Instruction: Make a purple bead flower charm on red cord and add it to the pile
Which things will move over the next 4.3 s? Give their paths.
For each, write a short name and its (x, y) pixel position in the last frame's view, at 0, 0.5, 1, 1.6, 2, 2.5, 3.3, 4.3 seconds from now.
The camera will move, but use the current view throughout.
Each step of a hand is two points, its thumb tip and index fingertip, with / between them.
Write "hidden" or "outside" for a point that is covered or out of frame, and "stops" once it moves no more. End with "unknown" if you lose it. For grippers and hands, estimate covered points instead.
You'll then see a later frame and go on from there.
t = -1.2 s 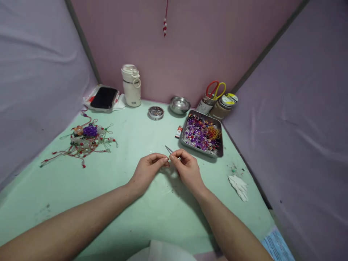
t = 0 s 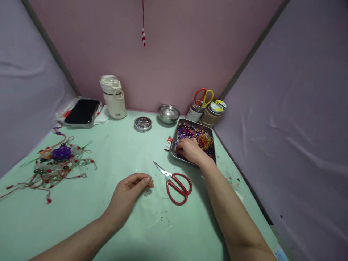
small clear beadwork piece on thread: (147, 191) (146, 194) (143, 198) (143, 197) (143, 198) (144, 198) (148, 194) (143, 193)
small clear bead: hidden (173, 148) (148, 169) (148, 171) (148, 172) hidden hidden hidden
left hand: (150, 177)/(150, 180) (150, 179)/(151, 182) (150, 181)/(151, 184) (150, 180)/(151, 183) (150, 181)/(151, 183) (151, 184)/(152, 187) (152, 180)/(152, 183) (147, 178)/(147, 179)
right hand: (180, 150)/(178, 154) (175, 150)/(173, 153) (151, 168)/(151, 170) (150, 171)/(150, 172) (150, 172)/(150, 175) (151, 179)/(150, 180) (181, 149)/(179, 152) (175, 149)/(174, 152)

